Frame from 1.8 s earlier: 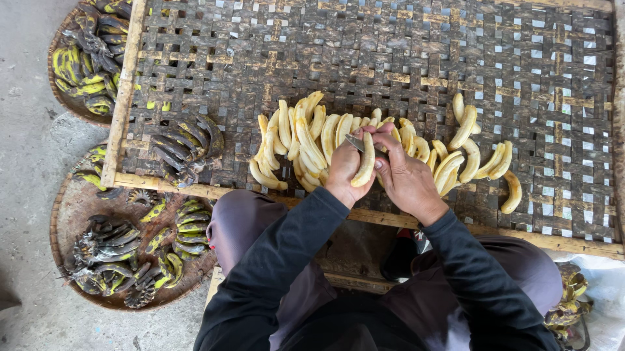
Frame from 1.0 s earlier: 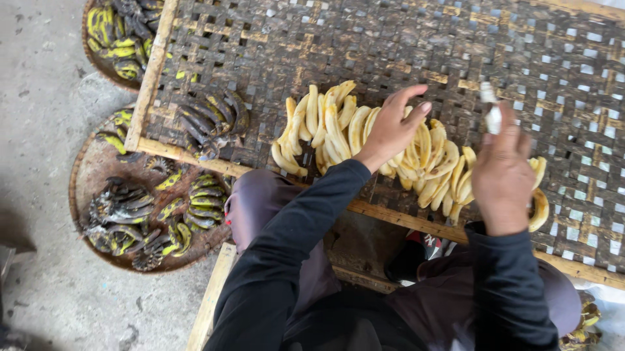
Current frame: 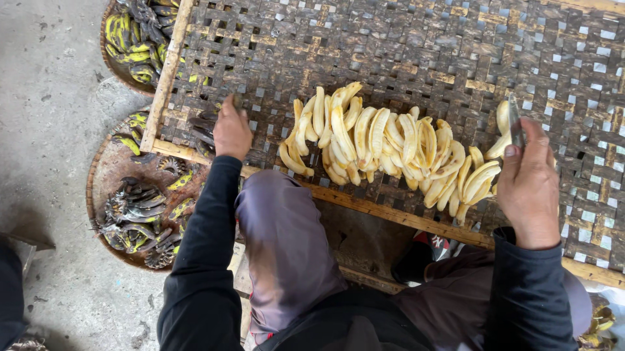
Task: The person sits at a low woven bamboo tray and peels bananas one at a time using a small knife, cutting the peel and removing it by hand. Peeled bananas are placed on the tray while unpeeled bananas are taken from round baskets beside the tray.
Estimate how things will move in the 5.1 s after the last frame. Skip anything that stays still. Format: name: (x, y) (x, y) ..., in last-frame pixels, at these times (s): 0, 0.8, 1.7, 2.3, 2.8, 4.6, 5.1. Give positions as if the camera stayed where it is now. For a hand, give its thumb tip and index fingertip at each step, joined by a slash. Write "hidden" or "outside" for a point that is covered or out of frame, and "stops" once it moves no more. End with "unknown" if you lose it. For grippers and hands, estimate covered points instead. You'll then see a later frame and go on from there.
small knife: (516, 129) (453, 148) (459, 149) (456, 155) (454, 158) hidden (410, 173)
small ripe banana: (234, 105) (416, 136) (432, 152) (402, 145) (409, 159) (396, 132) (385, 124)
left hand: (241, 112)/(229, 98) (399, 136)/(412, 129) (416, 163)/(434, 138) (397, 128)/(402, 119) (393, 139)/(420, 138) (384, 100)/(397, 89) (368, 94)/(379, 83)
right hand: (515, 148)/(531, 121) (454, 166)/(460, 129) (467, 158)/(452, 150) (457, 158)/(480, 138) (428, 160)/(440, 155) unknown

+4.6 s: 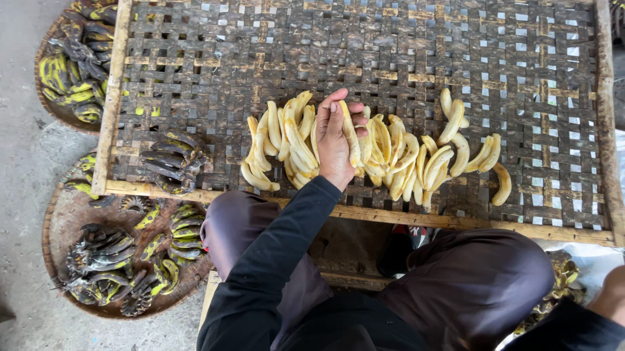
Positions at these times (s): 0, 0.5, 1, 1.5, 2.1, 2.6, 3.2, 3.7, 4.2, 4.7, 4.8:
small knife: hidden (369, 171) hidden hidden (348, 167) (346, 156) (352, 141) (543, 90) (545, 99) (546, 105) (542, 100)
small ripe banana: (351, 134) (338, 128) (333, 131) (340, 134) (344, 138) (355, 155) (360, 164) (395, 147) (430, 156) stops
left hand: (333, 105)/(344, 93) (317, 102)/(326, 89) (311, 105)/(319, 96) (316, 109)/(325, 100) (322, 113)/(332, 105) (341, 128)/(352, 126) (353, 135)/(364, 133) (404, 121)/(402, 114) (438, 110)/(438, 88) (218, 164)/(190, 144) (213, 167)/(192, 149)

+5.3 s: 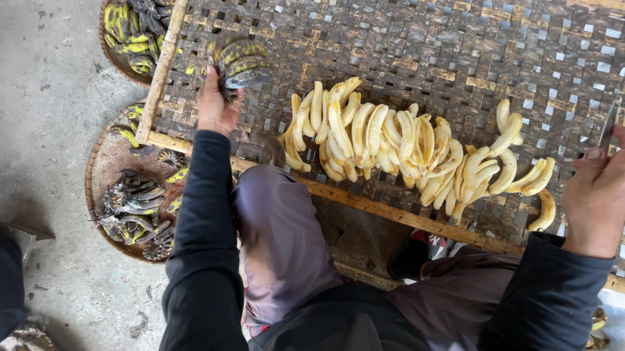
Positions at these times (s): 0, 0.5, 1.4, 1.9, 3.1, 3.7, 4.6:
small knife: (607, 132) (592, 128) (477, 172) hidden hidden (433, 144) (410, 169)
small ripe banana: (272, 149) (260, 154) (260, 154) (259, 154) (346, 112) (426, 141) (402, 131)
bunch of blackened bananas: (241, 64) (252, 104) stops
dark banana crown stem: hidden (225, 107) (447, 168) hidden hidden hidden hidden
left hand: (208, 69)/(221, 68) (226, 113)/(219, 101) (450, 172)/(463, 146) (255, 165)/(261, 142) (349, 124)/(346, 78) (419, 158)/(416, 130) (413, 118)/(396, 119)
right hand: (602, 149)/(611, 136) (586, 147)/(602, 131) (444, 194)/(446, 168) (619, 317)/outside outside (438, 164)/(455, 130) (415, 181)/(431, 146)

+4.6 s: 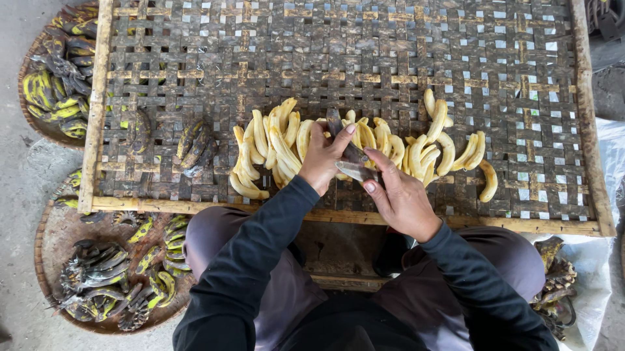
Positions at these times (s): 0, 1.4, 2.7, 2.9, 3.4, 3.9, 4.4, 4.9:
small knife: (359, 173) hidden hidden hidden hidden (392, 156) (395, 167) (465, 152)
small ripe banana: (344, 139) (356, 172) (371, 155) (367, 165) (356, 158) (359, 165) (365, 154) (356, 152)
left hand: (351, 125)/(338, 128) (360, 159)/(368, 163) (367, 157)/(374, 152) (361, 158)/(366, 157) (340, 149)/(348, 146) (348, 148)/(353, 144) (379, 162)/(356, 134) (352, 139)/(349, 123)
right hand: (367, 182)/(372, 147) (554, 155)/(546, 142) (378, 153)/(380, 144) (380, 154)/(380, 148) (361, 165)/(367, 157) (373, 163)/(375, 158) (381, 165)/(385, 150) (435, 154)/(438, 141)

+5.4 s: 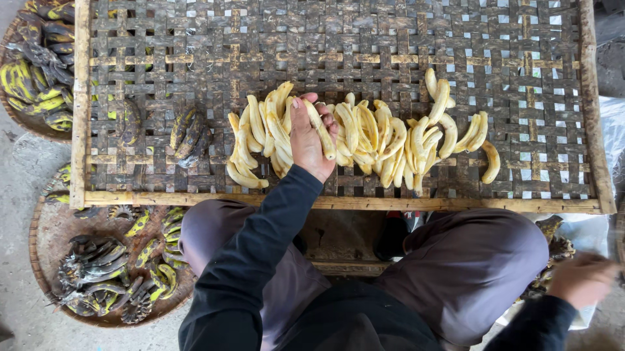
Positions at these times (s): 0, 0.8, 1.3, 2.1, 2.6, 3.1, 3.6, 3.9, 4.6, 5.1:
small knife: (417, 145) (341, 161) (339, 163) (342, 141) (357, 124) (524, 91) (498, 90) (483, 95) (387, 149) (364, 166)
small ripe banana: (320, 128) (329, 135) (328, 136) (350, 161) (351, 158) (378, 144) (408, 128) stops
small ripe banana: (180, 128) (180, 128) (180, 128) (180, 128) (180, 128) (180, 128) (185, 119) (169, 104) (367, 154) (375, 164)
left hand: (295, 102)/(313, 99) (295, 104)/(311, 107) (297, 109)/(314, 113) (341, 123)/(349, 133) (332, 128)/(357, 125) (434, 95)/(428, 78) (200, 121)/(177, 117) (169, 94)/(171, 99) (373, 154)/(381, 143) (366, 176)/(371, 149)
right hand: (592, 253)/(593, 258) (352, 174)/(348, 147) (347, 176)/(347, 150) (358, 158)/(362, 137) (382, 156)/(363, 125) (524, 109)/(553, 83) (497, 113)/(511, 87) (481, 115)/(493, 90) (395, 165)/(403, 129) (377, 180)/(386, 152)

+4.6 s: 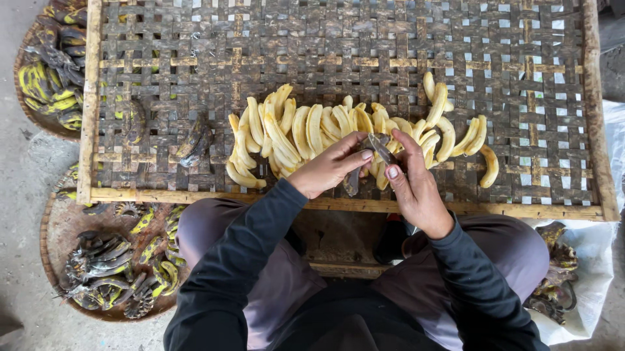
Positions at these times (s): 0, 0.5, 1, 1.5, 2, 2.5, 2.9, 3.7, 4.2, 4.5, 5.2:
small knife: (382, 151) (359, 167) (384, 148) (461, 122) (428, 128) (396, 133) (373, 137) (435, 141) (398, 151) (376, 157) (326, 170)
small ripe banana: (361, 156) (369, 166) (367, 146) (289, 92) (312, 120) (336, 128) (343, 139) (364, 139) (323, 128) (326, 135) (311, 131)
banana peel: hidden hidden hidden hidden hidden hidden hidden (389, 152) (614, 253) hidden hidden
left hand: (369, 156)/(378, 145) (362, 178)/(367, 151) (367, 156)/(369, 137) (275, 91)/(280, 76) (289, 102)/(317, 89) (316, 111)/(344, 95) (333, 124)/(353, 117) (374, 147)/(374, 113) (312, 108)/(326, 94) (306, 108)/(324, 104) (292, 113)/(305, 109)
right hand: (389, 167)/(398, 131) (372, 181)/(381, 154) (385, 143)/(379, 141) (475, 120)/(460, 126) unknown

